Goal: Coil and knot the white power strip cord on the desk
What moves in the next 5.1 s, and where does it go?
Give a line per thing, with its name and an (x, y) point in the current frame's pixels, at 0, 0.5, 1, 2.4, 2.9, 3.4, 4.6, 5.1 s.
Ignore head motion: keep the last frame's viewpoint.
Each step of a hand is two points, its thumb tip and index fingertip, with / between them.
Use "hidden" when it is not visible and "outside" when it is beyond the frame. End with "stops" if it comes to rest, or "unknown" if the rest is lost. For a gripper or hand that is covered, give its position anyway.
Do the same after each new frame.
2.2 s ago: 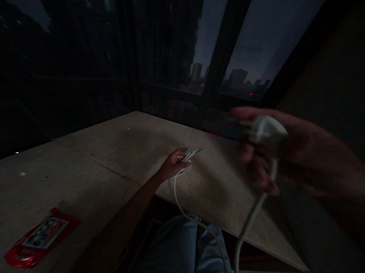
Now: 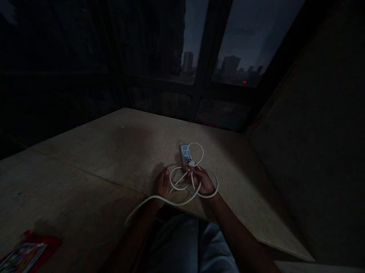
white power strip with cord: (186, 157) (187, 156) (189, 157) (190, 159) (196, 163) (193, 159) stops
left hand: (170, 172)/(170, 171) (168, 224)/(172, 212) (195, 173)/(192, 167) (102, 136)/(98, 134) (214, 194)/(212, 187) (253, 221)/(258, 212) (186, 154)/(181, 151) (174, 157)/(172, 146)
right hand: (191, 169)/(189, 164) (191, 165)/(191, 161) (198, 168)/(195, 163) (230, 181)/(228, 182) (228, 189)/(225, 181) (238, 225)/(230, 211) (303, 162)/(296, 166) unknown

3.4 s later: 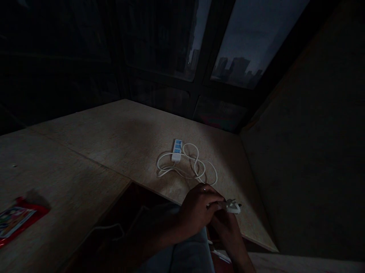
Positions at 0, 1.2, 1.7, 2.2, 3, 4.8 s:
left hand: (222, 208)/(227, 201) (174, 147)/(170, 143) (160, 146)/(160, 136) (176, 147)/(177, 146) (186, 148)/(186, 148) (138, 149)/(136, 146)
right hand: (208, 212)/(205, 200) (276, 160)/(271, 164) unknown

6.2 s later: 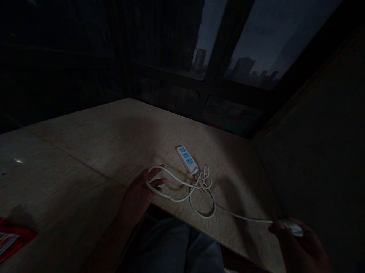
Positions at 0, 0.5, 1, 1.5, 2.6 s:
left hand: (149, 174)/(153, 172) (172, 188)/(169, 184) (189, 185)/(190, 181) (200, 196)/(201, 192) (177, 175)/(173, 175)

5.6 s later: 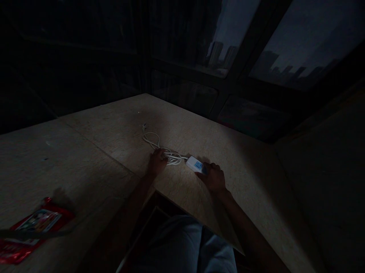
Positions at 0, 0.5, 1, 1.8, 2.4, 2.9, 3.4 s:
white power strip with cord: (197, 166) (192, 181) (156, 172) (137, 182) (134, 182) (141, 173) (138, 172)
left hand: (166, 159)/(167, 151) (163, 143)/(165, 145) (157, 173)/(153, 167) (144, 176)/(144, 166) (143, 173)/(140, 164) (152, 166)/(146, 159) (143, 172)/(143, 163)
right hand: (198, 172)/(204, 165) (191, 193)/(196, 176) (145, 193)/(150, 173) (173, 137)/(167, 129) (180, 134)/(181, 133) (191, 166)/(191, 164) (173, 184)/(176, 171)

